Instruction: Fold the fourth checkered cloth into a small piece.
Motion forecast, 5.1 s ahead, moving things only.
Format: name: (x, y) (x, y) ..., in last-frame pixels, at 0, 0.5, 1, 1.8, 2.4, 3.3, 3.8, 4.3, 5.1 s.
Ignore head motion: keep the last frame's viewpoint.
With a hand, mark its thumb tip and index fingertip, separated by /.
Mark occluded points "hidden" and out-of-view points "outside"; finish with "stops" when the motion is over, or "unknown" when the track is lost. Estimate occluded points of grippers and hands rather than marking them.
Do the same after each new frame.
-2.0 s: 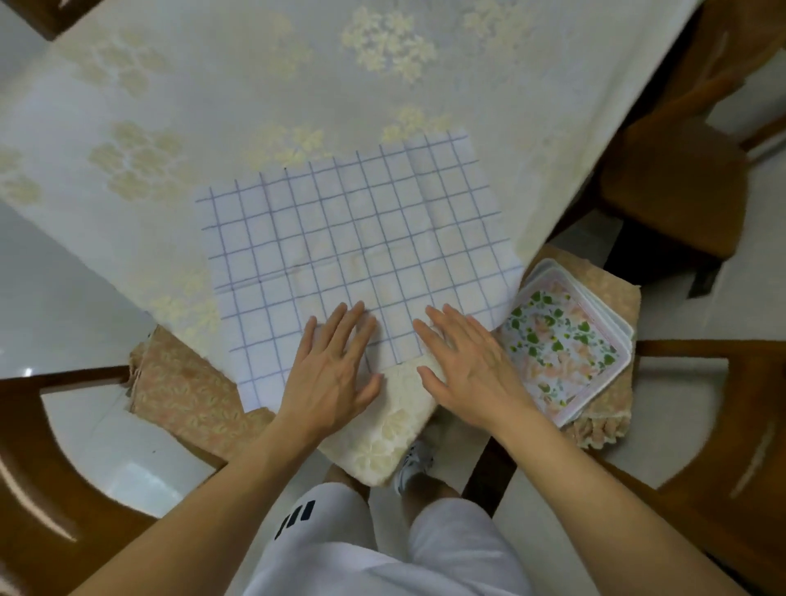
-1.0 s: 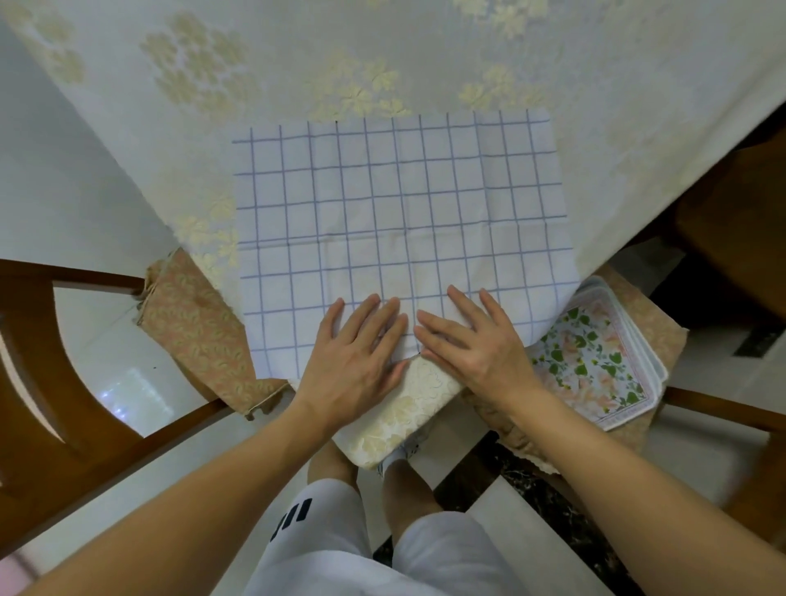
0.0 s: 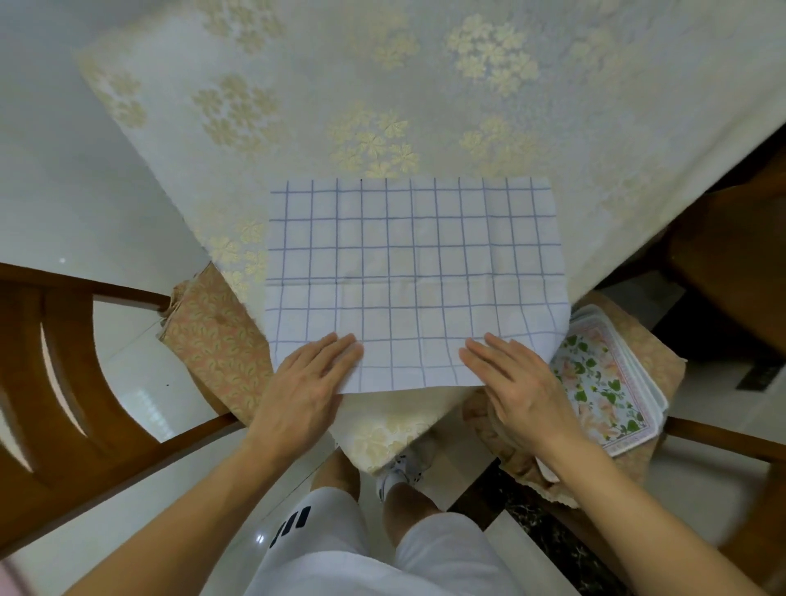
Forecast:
white checkered cloth: (415, 283) (408, 294) (400, 251) (395, 220) (397, 229) (398, 233) (405, 232) (399, 230) (407, 233)
left hand: (336, 382)/(352, 345) (301, 396)/(319, 359) (299, 229)/(313, 217) (336, 208)/(341, 188) (342, 240)/(334, 202) (405, 277)/(398, 233) (342, 266)/(361, 233) (342, 274)/(354, 228) (355, 216)/(354, 174)
right hand: (492, 375)/(470, 352) (534, 380)/(501, 354) (499, 234)/(491, 211) (471, 197)/(484, 173) (484, 218)/(505, 182) (422, 271)/(420, 229) (498, 281)/(477, 224) (500, 287)/(508, 238) (492, 228)/(533, 197)

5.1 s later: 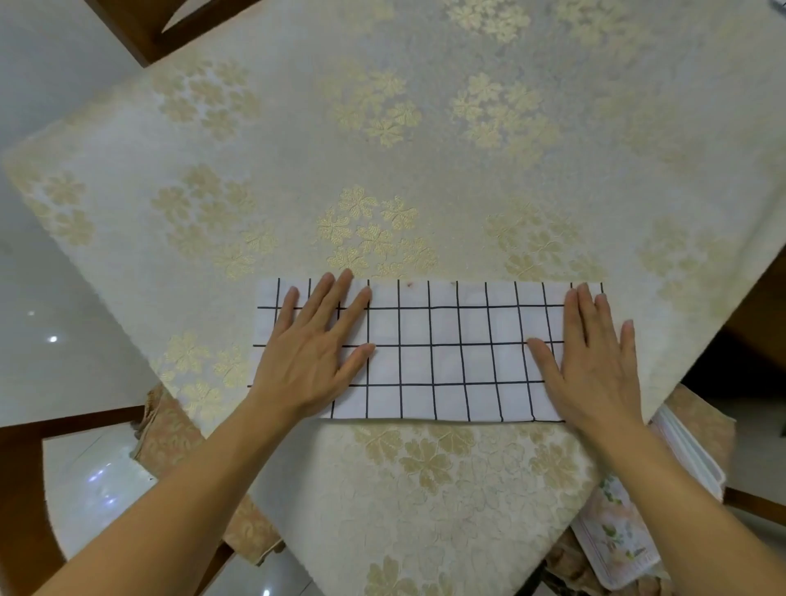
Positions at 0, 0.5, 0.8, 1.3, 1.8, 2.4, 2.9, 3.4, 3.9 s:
white checkered cloth: (431, 350) (432, 351) (431, 351) (438, 351) (437, 351) (437, 350) (445, 353) (469, 361) (474, 356)
left hand: (367, 343)/(361, 287) (370, 349)/(367, 296) (360, 353)/(345, 299) (353, 347)/(341, 293) (346, 345)/(335, 292) (374, 357)/(375, 301) (541, 358)/(593, 332) (592, 346)/(616, 344) (593, 348)/(604, 348)
right hand: (538, 340)/(580, 295) (518, 342)/(553, 293) (526, 343)/(569, 295) (526, 349)/(567, 299) (528, 348)/(567, 299) (520, 358)/(562, 312) (600, 403)/(628, 375) (602, 398)/(627, 379) (595, 390)/(606, 384)

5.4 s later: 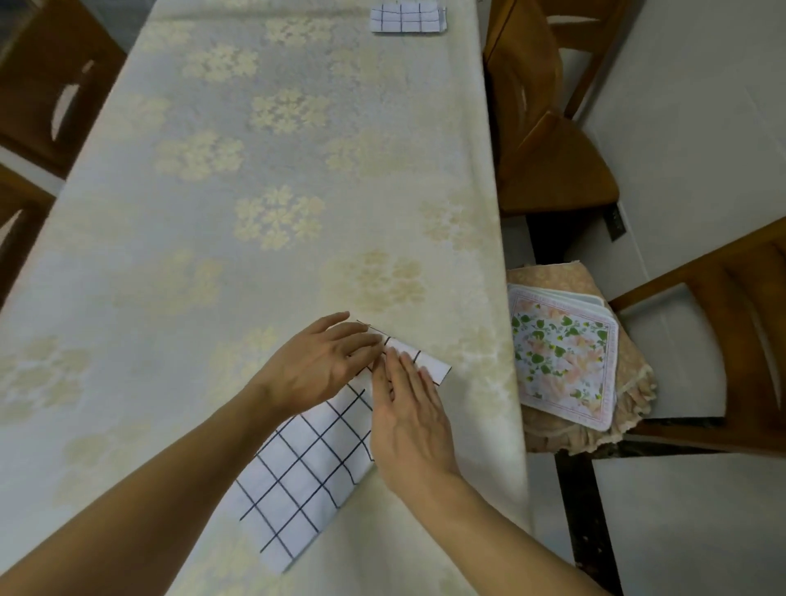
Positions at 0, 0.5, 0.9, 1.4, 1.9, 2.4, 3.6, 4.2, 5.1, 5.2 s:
white checkered cloth: (332, 440) (234, 471) (202, 472) (378, 394) (427, 346) (431, 391) (423, 416) (427, 410) (427, 404) (427, 404)
left hand: (357, 360)/(375, 343) (273, 439)/(295, 418) (276, 427)/(296, 405) (410, 288)/(413, 282) (388, 279)/(407, 244) (376, 384)/(396, 354) (430, 394)/(416, 339) (440, 400)/(418, 340) (442, 405)/(409, 339) (442, 404)/(409, 338)
right hand: (390, 414)/(388, 368) (295, 503)/(304, 451) (348, 494)/(335, 433) (466, 291)/(455, 249) (481, 280)/(452, 246) (475, 409)/(451, 368) (484, 421)/(479, 389) (466, 404)/(467, 383) (460, 390)/(458, 364) (460, 382)/(458, 369)

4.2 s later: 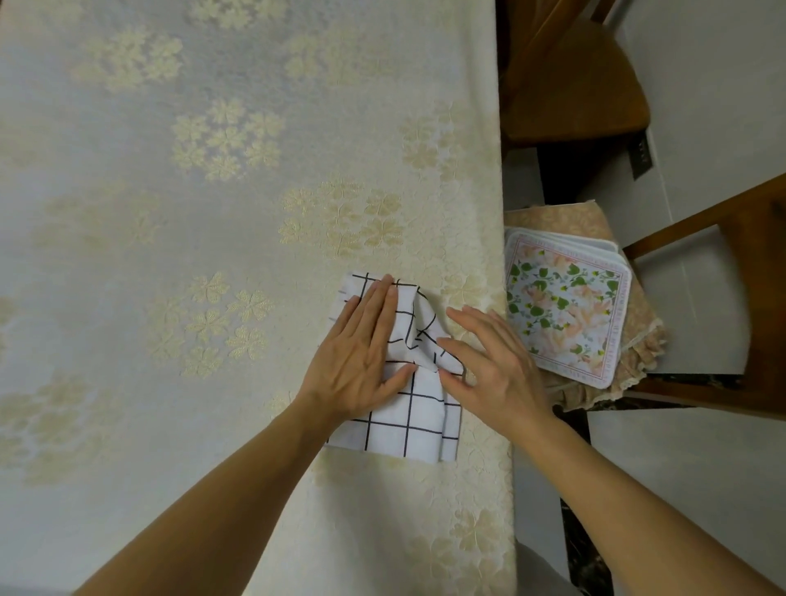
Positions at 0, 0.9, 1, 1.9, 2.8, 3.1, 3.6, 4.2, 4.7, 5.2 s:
white checkered cloth: (398, 371) (398, 364) (399, 364) (402, 358) (398, 349) (399, 349) (403, 347) (415, 347) stops
left hand: (413, 360)/(390, 290) (416, 366)/(378, 288) (416, 365)/(378, 288) (412, 363)/(375, 287) (420, 347)/(381, 272) (421, 348)/(381, 273) (427, 349)/(385, 272) (444, 330)/(396, 269) (416, 313)/(388, 263) (425, 357)/(396, 305)
right hand: (444, 365)/(447, 340) (440, 348)/(438, 318) (440, 338)/(438, 324) (447, 296)/(451, 295) (427, 292)/(428, 294) (467, 266)/(465, 265) (460, 263)/(445, 255) (436, 289)/(434, 250) (416, 297)/(441, 244) (428, 354)/(450, 300)

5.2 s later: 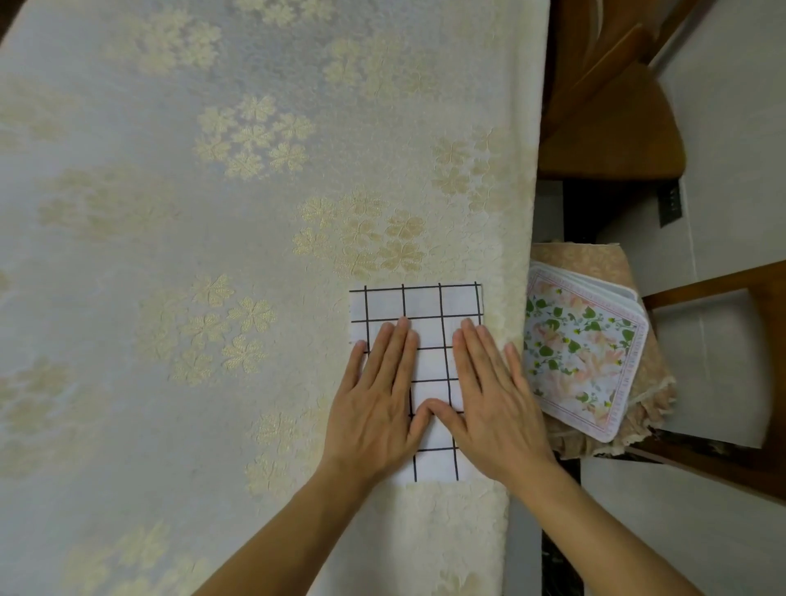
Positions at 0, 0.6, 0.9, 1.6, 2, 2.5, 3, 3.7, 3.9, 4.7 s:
white checkered cloth: (419, 381) (420, 382) (419, 380) (420, 381) (422, 376) (417, 360) (419, 391) stops
left hand: (430, 396)/(406, 336) (418, 414)/(391, 352) (408, 331)/(380, 276) (393, 295)/(396, 277) (410, 291)/(412, 277) (397, 289)/(405, 262) (393, 418)/(415, 381) (410, 393)/(404, 346) (421, 388)/(408, 336) (419, 389)/(392, 338)
right hand: (433, 394)/(464, 338) (427, 405)/(463, 340) (423, 322)/(458, 269) (445, 292)/(442, 278) (440, 288)/(443, 284) (441, 284)/(427, 268) (464, 407)/(438, 375) (446, 390)/(446, 344) (423, 385)/(438, 327) (410, 400)/(431, 332)

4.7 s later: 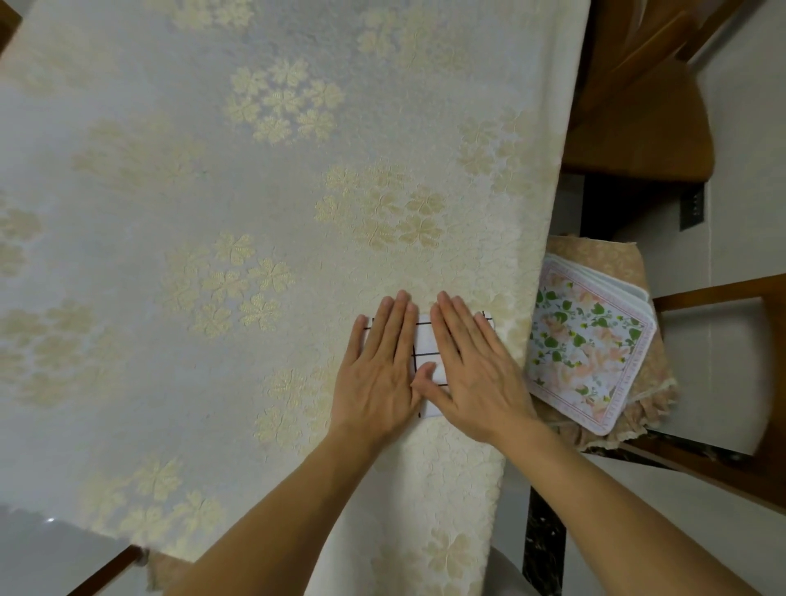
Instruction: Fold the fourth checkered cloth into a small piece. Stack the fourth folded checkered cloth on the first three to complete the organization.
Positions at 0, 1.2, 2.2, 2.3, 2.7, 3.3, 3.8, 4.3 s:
white checkered cloth: (427, 366) (428, 367) (431, 368) (430, 368) (437, 362) (391, 420) (350, 496) (361, 595)
left hand: (427, 360)/(404, 309) (358, 364)/(341, 365) (383, 366)/(355, 355) (384, 360)/(353, 351) (385, 353)/(375, 359) (291, 402)/(306, 428) (243, 479)/(266, 511) outside
right hand: (417, 368)/(443, 306) (488, 363)/(500, 360) (480, 357)/(490, 363) (475, 355)/(492, 354) (481, 346)/(477, 340) (456, 371)/(436, 387) (431, 440)/(447, 503) (419, 500)/(462, 557)

